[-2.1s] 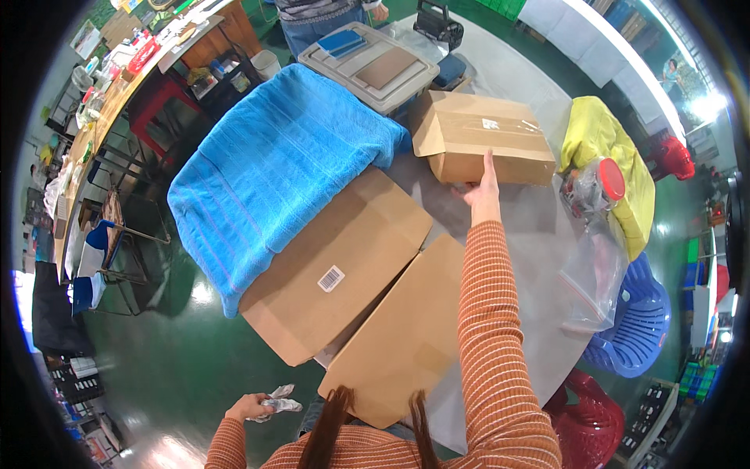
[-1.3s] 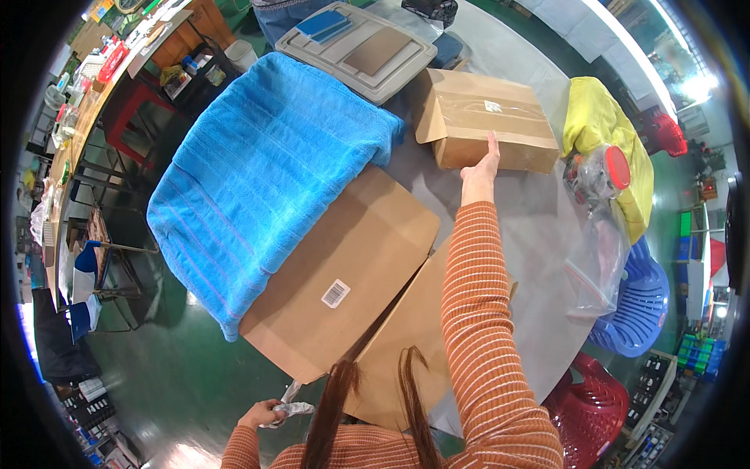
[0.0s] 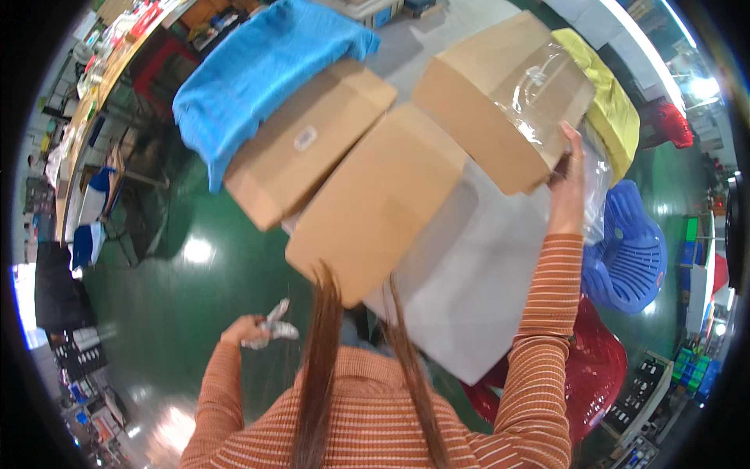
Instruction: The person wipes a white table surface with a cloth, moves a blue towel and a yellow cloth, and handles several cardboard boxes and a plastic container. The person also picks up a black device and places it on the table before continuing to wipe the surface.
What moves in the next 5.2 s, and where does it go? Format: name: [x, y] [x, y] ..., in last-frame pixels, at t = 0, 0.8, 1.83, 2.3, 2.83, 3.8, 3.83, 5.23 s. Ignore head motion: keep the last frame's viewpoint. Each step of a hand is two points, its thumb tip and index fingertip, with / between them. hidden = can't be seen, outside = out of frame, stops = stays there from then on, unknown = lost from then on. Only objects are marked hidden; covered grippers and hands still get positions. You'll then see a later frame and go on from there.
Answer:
small taped cardboard box: [506, 103] [456, 265] [459, 281] [441, 263] [468, 266] [474, 276] stops
white patterned rag: [274, 326] [349, 314] [351, 312] [348, 309] [193, 278] [159, 56] [160, 53] [432, 22]
left hand: [268, 334]/[265, 322] [343, 322]/[349, 286] [339, 315]/[342, 286] [338, 314]/[341, 292] [189, 284]/[194, 269] [158, 65]/[167, 57] [159, 62]/[168, 53] outside
right hand: [566, 122]/[552, 120] [480, 289]/[479, 273] [478, 308]/[478, 291] [467, 291]/[465, 277] [502, 283]/[530, 300] [158, 56]/[167, 48] [156, 54]/[169, 44] [415, 16]/[445, 26]

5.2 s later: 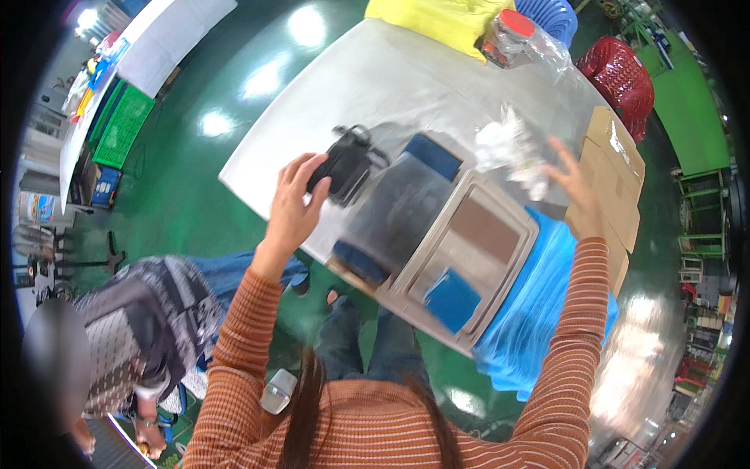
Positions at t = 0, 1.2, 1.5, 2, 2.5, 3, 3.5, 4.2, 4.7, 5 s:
white patterned rag: [512, 150] [325, 85] [404, 36] [529, 144] [524, 147] stops
black device with strap: [347, 164] [359, 170] [361, 171] [364, 165] [354, 169] [353, 169] [384, 85] [398, 67] stops
left hand: [325, 183]/[323, 159] [347, 214]/[345, 174] [345, 217]/[345, 177] [343, 202]/[340, 165] [317, 229]/[300, 215] [342, 180]/[333, 167] [373, 78]/[364, 71] [387, 45]/[374, 34] [339, 270]/[336, 271] [352, 272]/[353, 275]
right hand: [548, 168]/[549, 138] [344, 90]/[336, 76] [415, 56]/[417, 45] [532, 166]/[537, 151] [467, 158]/[463, 150] [391, 167]/[374, 134] [415, 91]/[411, 64] [452, 156]/[447, 146] stops

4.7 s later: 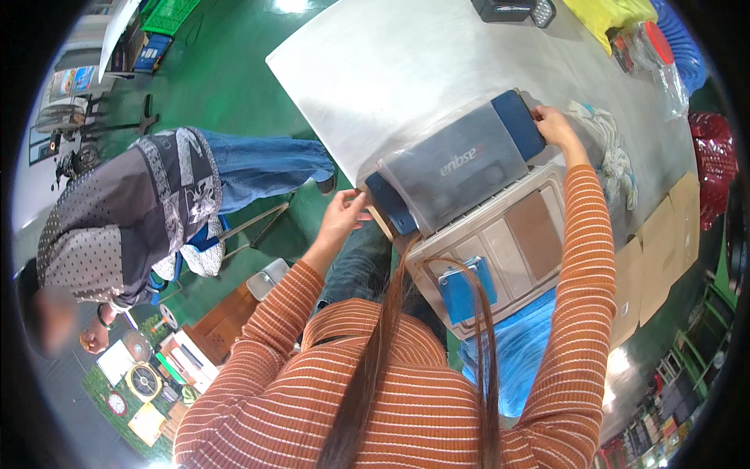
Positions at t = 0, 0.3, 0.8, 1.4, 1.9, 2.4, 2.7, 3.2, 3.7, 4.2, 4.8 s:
white patterned rag: [607, 150] [607, 150] [607, 150] [607, 150] [607, 150] [607, 150] [607, 150] [483, 103] [357, 38] [323, 53] [423, 134]
plastic-wrapped dark blue machine in cardboard tray: [452, 166] [454, 167] [446, 119] [631, 179] [633, 299] stops
left hand: [362, 193]/[359, 191] [375, 199]/[376, 202] [342, 140]/[345, 139] [573, 78]/[563, 80] [640, 239]/[632, 227] [645, 230]/[638, 220] [512, 174]/[507, 157] [457, 256]/[470, 219] [465, 254]/[476, 225] [411, 207]/[420, 188] [449, 166]/[468, 139]
right hand: [533, 122]/[530, 115] [536, 121]/[533, 115] [540, 101]/[535, 91] [652, 243]/[649, 235] [625, 341]/[622, 338] [632, 348]/[629, 348] [631, 228]/[642, 211] [494, 147]/[480, 116] [374, 73]/[358, 63] [340, 31]/[323, 22] [525, 117]/[515, 105]

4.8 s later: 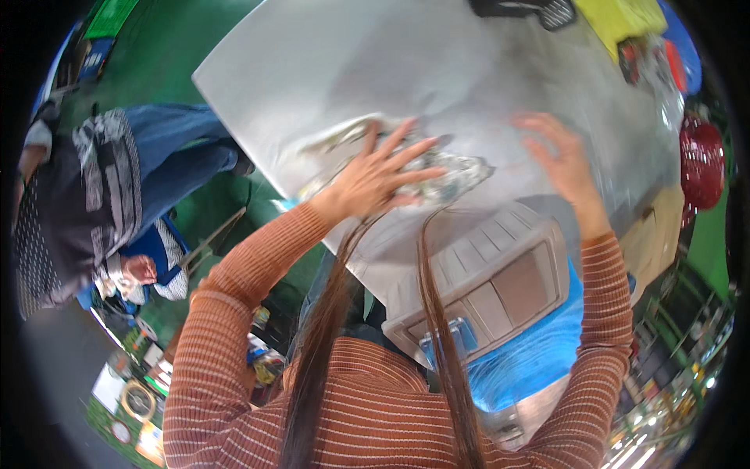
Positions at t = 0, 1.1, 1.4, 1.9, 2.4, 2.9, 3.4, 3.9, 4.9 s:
white patterned rag: [393, 164] [448, 175] [448, 175] [448, 175] [448, 175] [448, 175] [448, 175] [470, 147] [459, 256]
beige lidded plastic container: [486, 293] [479, 281] [479, 262] [594, 156] [587, 171] stops
pack of clear plastic sleeves: hidden hidden hidden [461, 276] [461, 276] [455, 279] [436, 288] [417, 377] [418, 400]
left hand: [425, 202]/[450, 169] [401, 343]/[407, 312] [391, 326]/[392, 280] [580, 93]/[573, 87] [556, 116]/[557, 101] [449, 256]/[445, 225] [435, 253]/[443, 235] [479, 186]/[501, 163] [452, 292]/[473, 294]
right hand: [526, 149]/[515, 132] [555, 229]/[548, 222] [580, 210]/[569, 200] [637, 199]/[638, 186] [634, 224]/[643, 217] [466, 270]/[503, 259] [442, 305]/[456, 279] [414, 400]/[431, 385] [422, 426]/[431, 417]

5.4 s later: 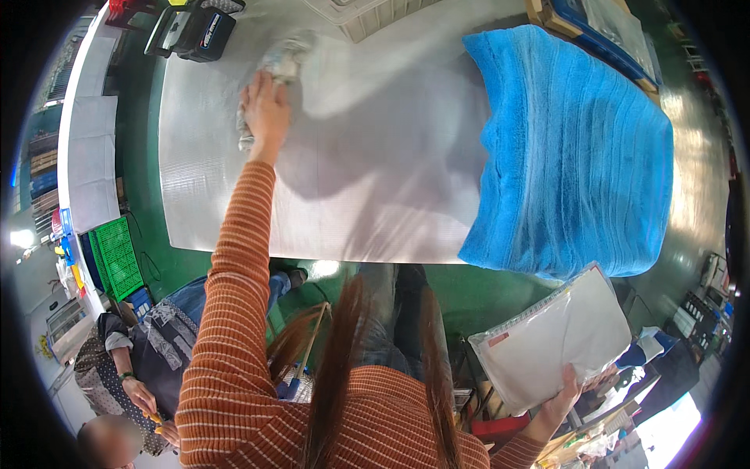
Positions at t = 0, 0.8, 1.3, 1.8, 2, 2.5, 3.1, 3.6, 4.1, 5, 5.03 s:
white patterned rag: [272, 82] [263, 211] [407, 152] [442, 215] [321, 165] [398, 237] [266, 182] [262, 65] [188, 116] [239, 157] [240, 156]
pack of clear plastic sleeves: [551, 340] [570, 326] [590, 351] [597, 332] [600, 324] [593, 299] [561, 272] [518, 210] [472, 167] [484, 195] [484, 200]
left hand: [295, 85]/[283, 66] [284, 237]/[292, 218] [463, 155]/[476, 137] [459, 262]/[471, 242] [324, 206]/[317, 188] [436, 255]/[439, 231] [279, 201]/[276, 180] [276, 59]/[279, 40] [184, 111]/[177, 99] [251, 172]/[235, 161] [255, 170]/[240, 157]
right hand: [567, 370]/[578, 350] [588, 354]/[590, 339] [595, 382]/[597, 367] [610, 358]/[604, 342] [615, 350]/[608, 332] [615, 335]/[602, 307] [586, 305]/[581, 269] [549, 241]/[553, 210] [502, 172]/[492, 174] [513, 217]/[511, 192] [510, 220]/[512, 195]

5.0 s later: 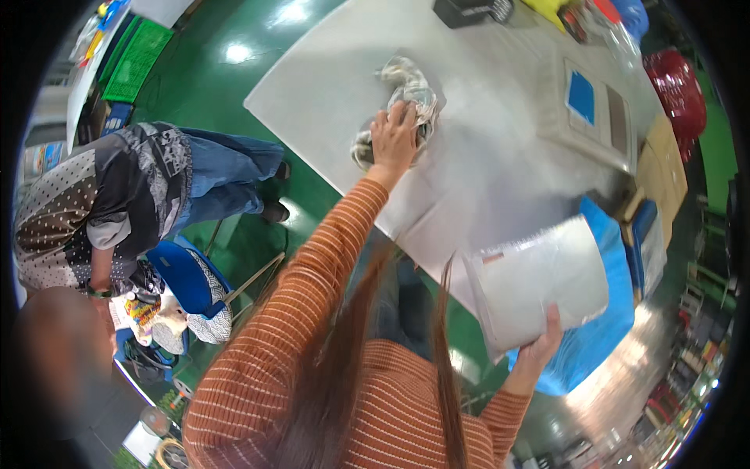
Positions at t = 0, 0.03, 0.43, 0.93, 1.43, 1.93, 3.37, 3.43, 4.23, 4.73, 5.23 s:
white patterned rag: [401, 108] [403, 108] [360, 107] stops
plastic-wrapped dark blue machine in cardboard tray: [646, 246] [646, 246] [646, 246] [646, 246] [646, 246] [646, 246] [646, 246] [646, 246] [628, 226] [633, 231] [669, 191]
beige lidded plastic container: [592, 111] [592, 111] [592, 111] [592, 111] [592, 111] [579, 116] [485, 220] [494, 217] [522, 183] stops
pack of clear plastic sleeves: [537, 285] [533, 287] [475, 264] [484, 221] [479, 223] [479, 223] hidden hidden hidden hidden hidden
left hand: [400, 127]/[398, 108] [405, 130]/[405, 111] [405, 168]/[405, 147] [459, 207]/[458, 195] [481, 152]/[477, 137] [548, 79]/[546, 84] [441, 284]/[438, 266] [441, 281]/[436, 263] [618, 182]/[613, 161] [628, 188]/[623, 180] [648, 147]/[636, 135]
right hand: [554, 308]/[551, 294] [549, 308]/[548, 296] [495, 276]/[491, 265] [497, 250]/[535, 241] [585, 200]/[600, 184] [622, 130]/[623, 131] [544, 152]/[538, 140] [542, 151]/[539, 138] [637, 280]/[635, 277] [644, 284]/[643, 275] [692, 246]/[688, 235]

